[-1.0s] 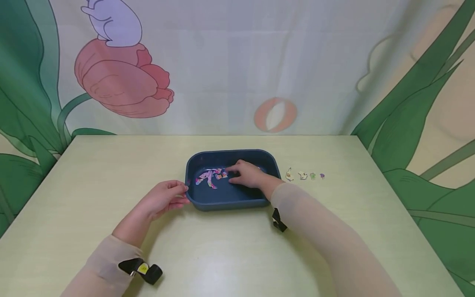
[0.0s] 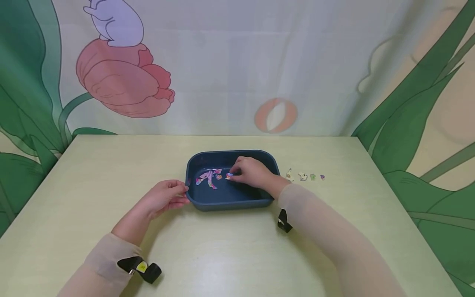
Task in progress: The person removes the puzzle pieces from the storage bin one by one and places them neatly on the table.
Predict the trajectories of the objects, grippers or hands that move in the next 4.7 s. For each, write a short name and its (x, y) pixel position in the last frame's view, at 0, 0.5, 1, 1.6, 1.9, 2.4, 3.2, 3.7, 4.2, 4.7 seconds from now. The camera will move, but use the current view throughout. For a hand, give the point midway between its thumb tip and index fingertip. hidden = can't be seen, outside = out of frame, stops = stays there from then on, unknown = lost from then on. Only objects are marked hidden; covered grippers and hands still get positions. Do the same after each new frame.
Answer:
small blue, pink and orange puzzle piece: (229, 177) (244, 178) (266, 172) (286, 171) (298, 171) (315, 169) (333, 177) stops
right hand: (231, 175) (246, 177) (265, 173) (282, 172) (294, 171) (309, 170) (326, 176) (322, 172) (290, 158) (244, 161)

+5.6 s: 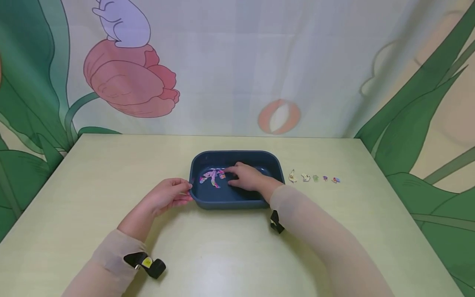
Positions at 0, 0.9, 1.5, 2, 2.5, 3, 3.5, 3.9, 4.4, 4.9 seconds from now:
small round pink and purple puzzle piece: (222, 176) (224, 184) (223, 184) (224, 183) (235, 174) (259, 173) (272, 177) (287, 176) (295, 187) (295, 192)
right hand: (227, 176) (226, 182) (225, 183) (224, 180) (236, 173) (258, 172) (269, 176) (284, 175) (290, 185) (290, 189)

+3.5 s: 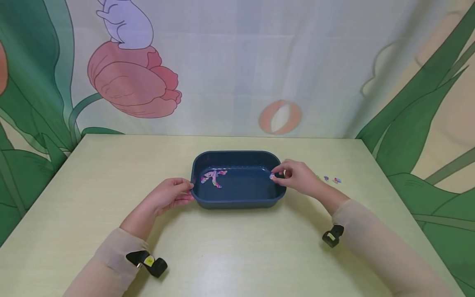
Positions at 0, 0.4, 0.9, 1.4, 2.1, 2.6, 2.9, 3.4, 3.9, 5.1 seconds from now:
small round pink and purple puzzle piece: (272, 177) (288, 176) (295, 187) (295, 192) stops
long curved purple puzzle piece: (215, 179) (215, 179) (215, 179) (215, 179) (215, 179) (215, 179) (215, 179) (214, 180) (215, 180) (240, 179)
right hand: (270, 176) (285, 175) (291, 185) (291, 189) (270, 167) (231, 173) (221, 176) (218, 178) (218, 179) (241, 177)

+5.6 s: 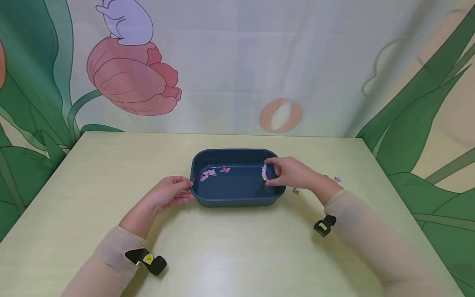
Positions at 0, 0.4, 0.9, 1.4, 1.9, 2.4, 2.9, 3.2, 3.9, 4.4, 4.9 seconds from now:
long curved purple puzzle piece: (264, 172) (279, 172) (297, 180) (306, 189) stops
small magenta puzzle piece: (225, 170) (225, 170) (225, 170) (225, 170) (225, 170) (225, 170) (225, 170) (225, 170) (224, 175) (225, 177) (229, 183)
right hand: (263, 172) (277, 172) (294, 178) (301, 187) (302, 188) (300, 177) (265, 160) (239, 167) (230, 178) (226, 177) (227, 182)

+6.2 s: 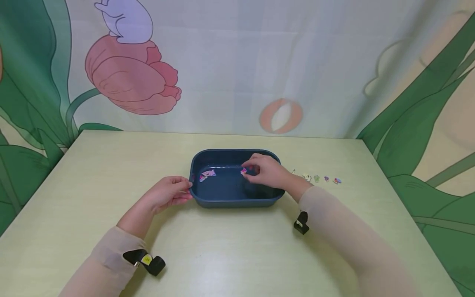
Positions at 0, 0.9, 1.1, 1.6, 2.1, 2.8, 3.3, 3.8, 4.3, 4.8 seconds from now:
small magenta puzzle piece: (243, 171) (296, 178) (307, 182) (319, 191) stops
wide lilac puzzle piece: (209, 172) (209, 172) (209, 172) (209, 172) (209, 172) (209, 172) (209, 172) (209, 174) (216, 185) (213, 186)
right hand: (243, 171) (291, 178) (301, 181) (311, 189) (311, 186) (258, 167) (215, 168) (217, 175) (219, 182) (218, 185)

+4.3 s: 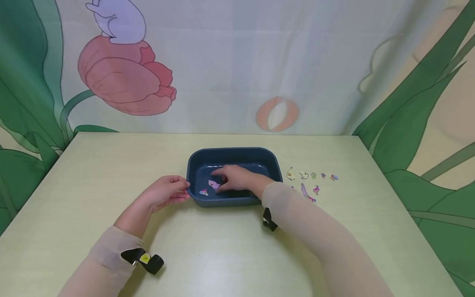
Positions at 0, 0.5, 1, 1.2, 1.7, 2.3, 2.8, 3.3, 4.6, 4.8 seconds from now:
wide lilac puzzle piece: (214, 185) (211, 186) (215, 184) (215, 183) (223, 178) (244, 170) (261, 169) (278, 171) (324, 186) (326, 188)
right hand: (216, 182) (216, 185) (214, 183) (215, 182) (222, 179) (242, 171) (257, 170) (273, 171) (315, 183) (317, 185)

